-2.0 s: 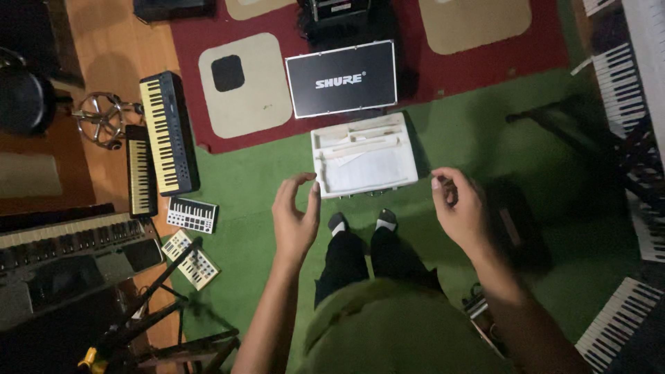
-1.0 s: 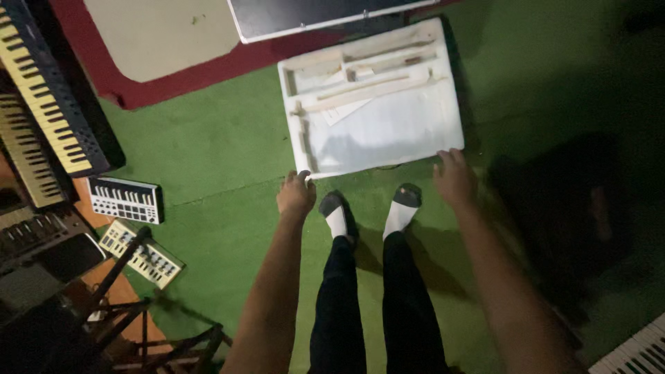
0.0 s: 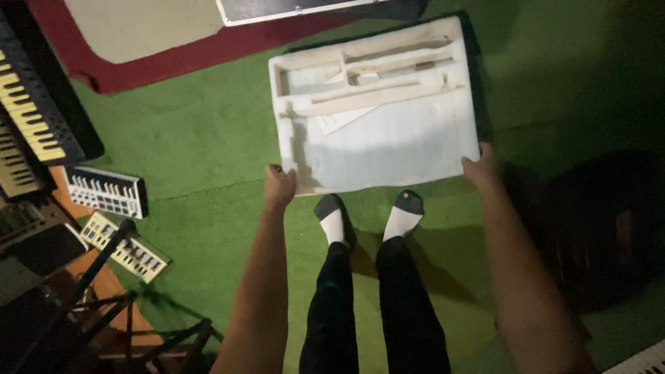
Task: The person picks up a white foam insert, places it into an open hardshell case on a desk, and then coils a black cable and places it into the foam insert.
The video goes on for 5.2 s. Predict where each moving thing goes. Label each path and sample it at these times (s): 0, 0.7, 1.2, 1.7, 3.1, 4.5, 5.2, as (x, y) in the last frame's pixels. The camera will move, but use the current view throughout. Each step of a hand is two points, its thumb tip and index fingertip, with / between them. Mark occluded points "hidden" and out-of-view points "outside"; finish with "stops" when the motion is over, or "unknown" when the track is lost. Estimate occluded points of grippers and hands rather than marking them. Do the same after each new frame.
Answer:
white foam insert: (375, 108) (368, 141) hidden hidden hidden hidden hidden
white paper booklet: (349, 102) (335, 124) hidden hidden hidden outside outside
small battery: (425, 65) (431, 82) outside hidden hidden outside outside
left hand: (292, 170)/(281, 168) (279, 203)/(262, 188) (167, 280)/(136, 240) outside outside outside outside
right hand: (464, 161)/(479, 146) (467, 180)/(487, 158) (593, 218)/(622, 152) unknown

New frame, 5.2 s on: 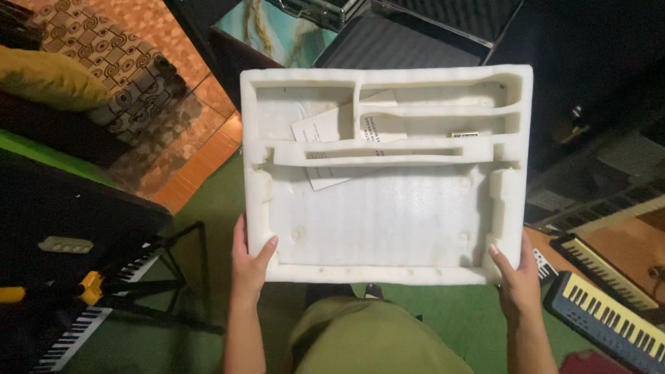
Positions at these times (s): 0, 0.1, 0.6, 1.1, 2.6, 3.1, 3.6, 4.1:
white foam insert: (384, 176) (387, 172) (378, 151) (385, 146) (394, 159) (385, 161) (384, 166) (381, 165)
white paper booklet: (349, 140) (352, 138) (348, 121) (360, 117) (378, 135) (375, 139) (376, 145) (371, 144)
small battery: (464, 134) (463, 132) (451, 121) (455, 126) hidden (435, 167) (432, 173) (426, 173)
left hand: (276, 240)/(249, 213) (280, 232)/(253, 208) (273, 199)/(253, 177) (281, 180)/(262, 160) (307, 159)/(298, 144) (307, 155)/(299, 140) stops
right hand: (491, 252)/(509, 226) (486, 242)/(510, 221) (466, 220)/(480, 206) (462, 220)/(476, 211) (446, 233)/(460, 230) (429, 228)/(447, 232) (423, 233)/(438, 234) (420, 231)/(441, 228)

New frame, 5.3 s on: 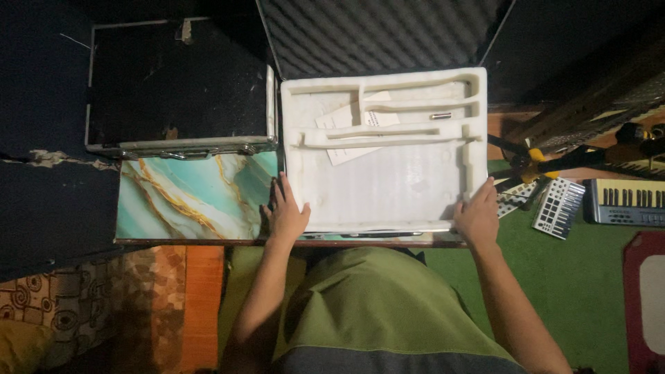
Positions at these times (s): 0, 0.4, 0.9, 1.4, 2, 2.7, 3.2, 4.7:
white foam insert: (384, 152) (383, 145) (395, 140) (412, 138) (377, 172) (363, 165) (368, 174) (368, 174)
white paper booklet: (359, 128) (360, 126) (364, 123) (373, 119) (349, 150) stops
small battery: (441, 116) (443, 110) (440, 105) (447, 114) (426, 135) (426, 135) (425, 134) (406, 186)
left hand: (309, 204)/(279, 172) (316, 206)/(289, 177) (314, 204)/(286, 176) (308, 196)/(283, 161) (311, 178)/(299, 144) (312, 174)/(299, 149) (313, 159)/(309, 137) (338, 180)/(331, 179)
right hand: (460, 202)/(496, 180) (470, 193)/(504, 171) (469, 187)/(502, 161) (463, 203)/(498, 180) (431, 167)/(449, 129) (425, 160)/(443, 130) (428, 142)/(432, 137) (408, 190)/(418, 179)

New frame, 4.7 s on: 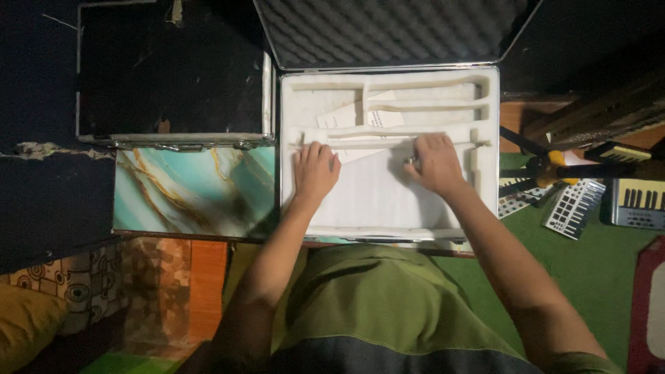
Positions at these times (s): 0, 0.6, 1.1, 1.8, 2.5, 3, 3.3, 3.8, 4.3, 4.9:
white paper booklet: (362, 128) (371, 137) (368, 140) (380, 156) (381, 172) (381, 168) (377, 165) (381, 164) (400, 192) (400, 192)
small battery: (409, 161) (414, 180) (421, 182) (431, 185) (416, 189) (406, 179) (417, 160) (413, 164) (398, 183) (387, 192)
left hand: (336, 158)/(329, 157) (346, 162)/(335, 164) (342, 167)/(333, 163) (351, 176)/(336, 162) (344, 185)/(331, 179) (348, 181)/(333, 170) (342, 182)/(329, 179) (343, 180)/(332, 172) (390, 184)/(389, 169) (380, 188)/(381, 179)
right hand: (412, 165)/(421, 153) (413, 176)/(426, 147) (417, 168)/(418, 153) (431, 181)/(430, 172) (416, 189)/(419, 184) (404, 184)/(412, 172) (405, 167)/(421, 164) (407, 172)/(418, 165) (402, 190)/(395, 173) (395, 201)/(390, 191)

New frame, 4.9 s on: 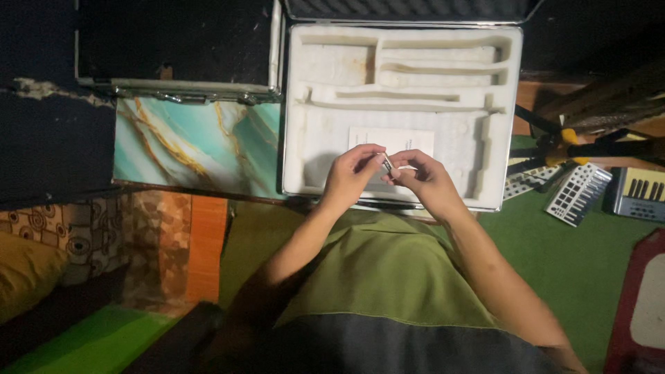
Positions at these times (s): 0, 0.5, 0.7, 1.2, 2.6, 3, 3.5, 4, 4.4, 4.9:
small battery: (388, 164) (372, 160) (369, 158) (376, 151) (344, 109) (346, 104) (331, 99) hidden hidden hidden
left hand: (381, 160)/(383, 152) (369, 156)/(371, 147) (367, 149)/(370, 139) (369, 144)/(368, 138) (346, 119)/(341, 102) (336, 116)/(341, 101) (330, 113)/(323, 98) (327, 160)/(318, 114) (327, 178)/(319, 119) (367, 180)/(369, 123)
right hand: (395, 171)/(391, 162) (378, 172)/(376, 160) (375, 168)/(374, 154) (383, 160)/(378, 150) (349, 138)/(346, 104) (355, 123)/(352, 109) (340, 141)/(344, 101) (408, 173)/(436, 127) (420, 189)/(454, 141) (459, 238)/(517, 201)

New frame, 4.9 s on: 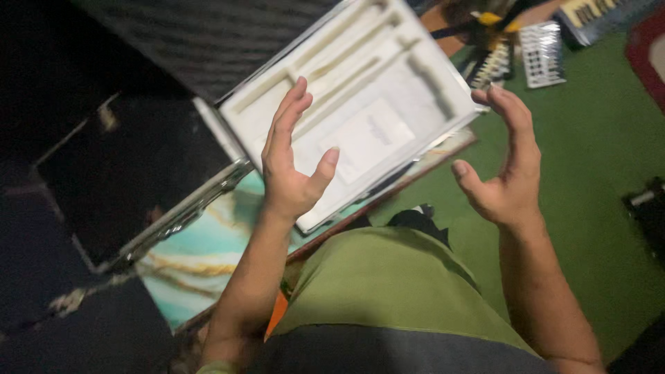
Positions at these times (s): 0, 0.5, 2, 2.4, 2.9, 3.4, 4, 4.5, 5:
left hand: (335, 148)/(307, 96) (511, 175)/(518, 171) outside outside outside outside outside outside outside
right hand: (455, 163)/(492, 98) (658, 289)/outside outside outside outside outside outside outside outside

